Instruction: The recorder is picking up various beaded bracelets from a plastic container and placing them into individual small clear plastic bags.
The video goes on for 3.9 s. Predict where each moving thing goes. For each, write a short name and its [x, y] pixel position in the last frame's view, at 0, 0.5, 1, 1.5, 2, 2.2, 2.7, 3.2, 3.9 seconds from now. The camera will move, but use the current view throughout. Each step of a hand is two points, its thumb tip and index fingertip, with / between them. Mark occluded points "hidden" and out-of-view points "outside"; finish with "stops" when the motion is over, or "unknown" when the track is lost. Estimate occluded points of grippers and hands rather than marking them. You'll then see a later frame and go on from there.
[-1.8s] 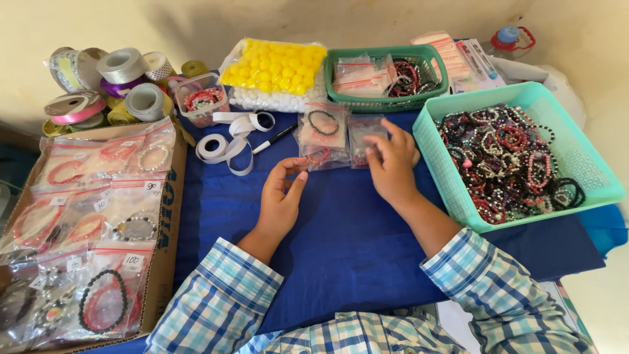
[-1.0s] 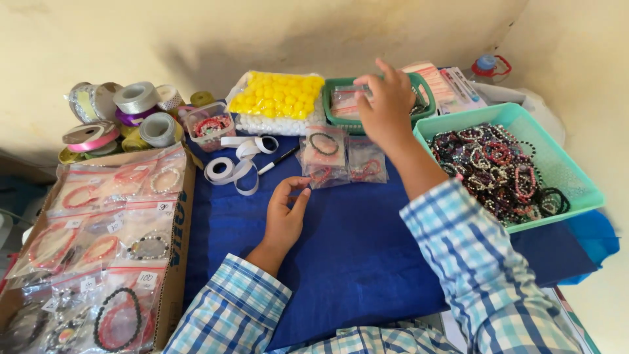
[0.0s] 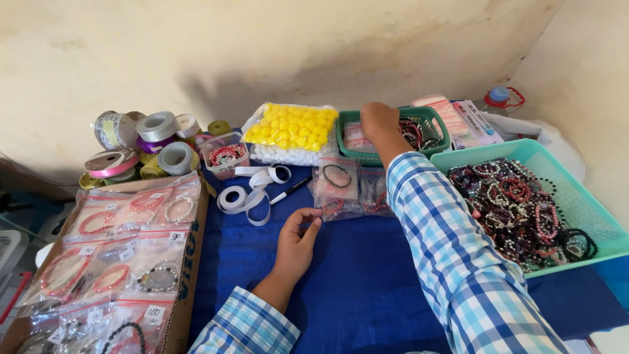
small clear zip bag: hidden hidden [320, 210] [321, 217] [322, 220] [327, 225] [333, 225] [335, 238] [330, 251]
left hand: [319, 221]/[321, 214] [319, 219]/[321, 213] [336, 235]/[334, 224] [335, 241]/[338, 238] [336, 239]/[336, 239] [338, 243]/[336, 244] [332, 236]/[328, 225] [326, 228]/[325, 234] [330, 230]/[332, 227]
right hand: [369, 119]/[367, 120] [379, 110]/[375, 110] [344, 222]/[348, 220] [340, 242]/[346, 239] [343, 238]/[337, 232] [345, 235]/[339, 232] [353, 229]/[351, 225] [354, 226]/[346, 225] [346, 240]/[336, 227]

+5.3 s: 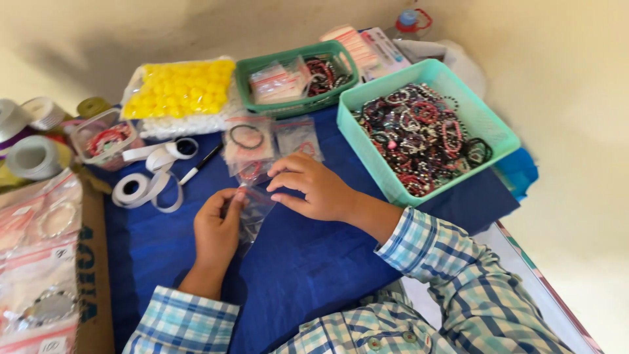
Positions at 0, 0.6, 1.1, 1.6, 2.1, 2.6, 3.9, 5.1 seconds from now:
small clear zip bag: [253, 213] [255, 213] [256, 213] [257, 212] [257, 213] [258, 213] [267, 228] [256, 232]
black and silver beaded bracelets: hidden hidden [394, 114] [407, 98] [421, 79] [406, 78] [264, 190] [254, 210]
left hand: [241, 195]/[244, 194] [243, 194]/[245, 193] [242, 194]/[245, 193] [242, 195]/[245, 194] [242, 195]/[246, 195] [244, 197]/[246, 191] [272, 215]/[261, 210] [248, 205]/[241, 186]
right hand: [276, 200]/[274, 191] [408, 90]/[409, 87] [406, 116]/[387, 115] [402, 103]/[401, 97] [431, 49]/[428, 75] [442, 45]/[403, 55] [277, 218]/[255, 168] [276, 208]/[261, 203]

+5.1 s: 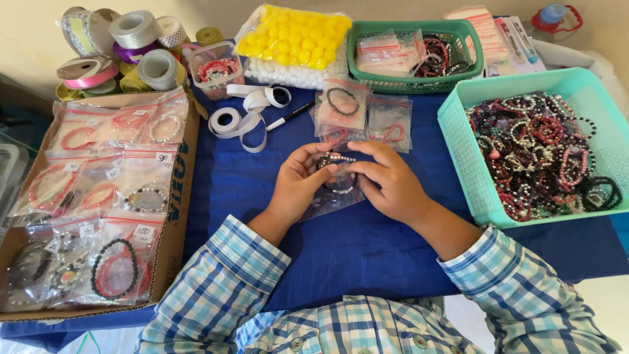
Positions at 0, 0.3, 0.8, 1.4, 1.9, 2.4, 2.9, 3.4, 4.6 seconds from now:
black and silver beaded bracelets: [337, 173] [334, 173] [347, 165] [360, 151] [360, 155] [366, 155] [376, 147] [382, 153] [365, 161]
left hand: [331, 166]/[330, 147] [332, 166]/[340, 153] [334, 167]/[333, 149] [343, 184]/[335, 165] [339, 185]/[335, 164] [329, 167]/[331, 161] [337, 173]/[345, 162] [338, 176]/[343, 160] [340, 175]/[345, 168]
right hand: [360, 179]/[349, 169] [361, 178]/[358, 152] [366, 162]/[363, 150] [379, 151]/[376, 139] [376, 155]/[374, 142] [382, 151]/[381, 140] [385, 150]/[385, 137] [395, 143]/[393, 127] [366, 171]/[365, 139]

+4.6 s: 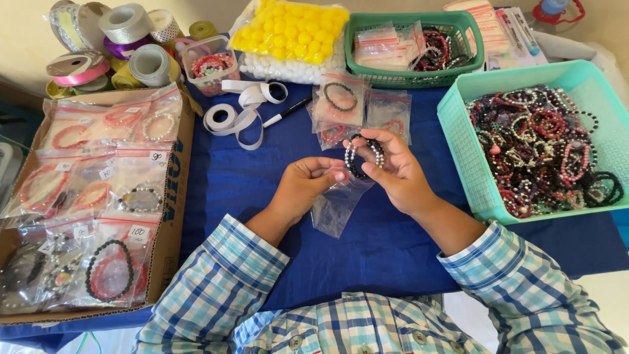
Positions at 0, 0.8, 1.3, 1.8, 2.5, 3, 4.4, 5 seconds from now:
small clear zip bag: [339, 202] [340, 199] [337, 199] [337, 203] [338, 188] [349, 186] [396, 115] [397, 117]
black and silver beaded bracelets: [364, 157] [354, 165] [352, 170] [347, 183] [339, 178] [348, 182] [393, 125] [397, 118]
left hand: [339, 172]/[344, 164] [337, 170]/[342, 162] [337, 171]/[342, 161] [342, 179]/[347, 168] [326, 157]/[330, 155] [335, 165]/[339, 163] [319, 154]/[320, 139] [313, 149]/[312, 136]
right hand: [365, 167]/[363, 135] [367, 162]/[367, 150] [361, 165]/[360, 153] [354, 176]/[354, 160] [354, 170]/[352, 155] [360, 164]/[357, 160] [401, 121]/[409, 116] [394, 123]/[403, 97]

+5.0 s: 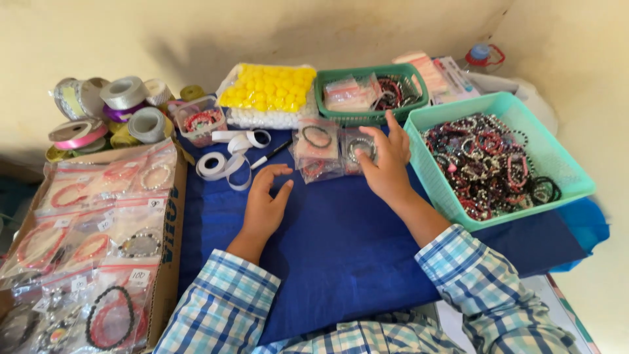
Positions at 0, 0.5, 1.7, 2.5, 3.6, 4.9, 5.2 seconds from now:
small clear zip bag: hidden hidden hidden [304, 184] [321, 191] [316, 223] [315, 226]
left hand: [291, 183]/[288, 172] [289, 181]/[289, 177] [291, 182]/[292, 179] [320, 207]/[314, 206] [319, 209]/[315, 206] [311, 197]/[314, 191] [311, 199]/[313, 199]
right hand: [357, 154]/[361, 132] [344, 81]/[344, 79] [355, 73]/[351, 78] [320, 208]/[330, 207] [334, 187]/[337, 188] [329, 201]/[325, 197] [325, 212]/[323, 203]

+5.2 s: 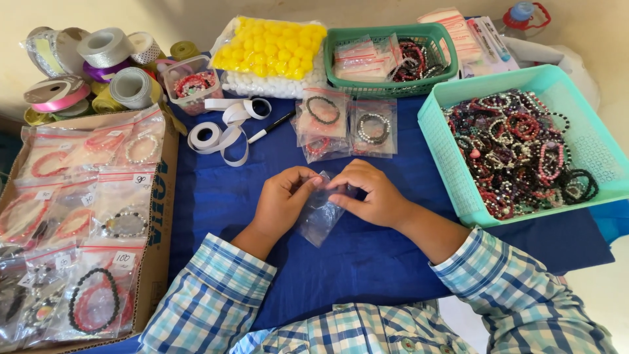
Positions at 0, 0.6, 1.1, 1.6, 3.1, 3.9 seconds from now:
small clear zip bag: [320, 210] [318, 207] [320, 203] [320, 196] [316, 194] [322, 195]
pink beaded bracelet: [550, 161] [550, 161] [550, 161] [550, 161] [556, 147] [477, 133]
right hand: [332, 197]/[330, 187] [331, 205]/[319, 179] [336, 190]/[334, 172] [450, 149]/[456, 126] [566, 133]/[565, 131] [496, 116]/[489, 112]

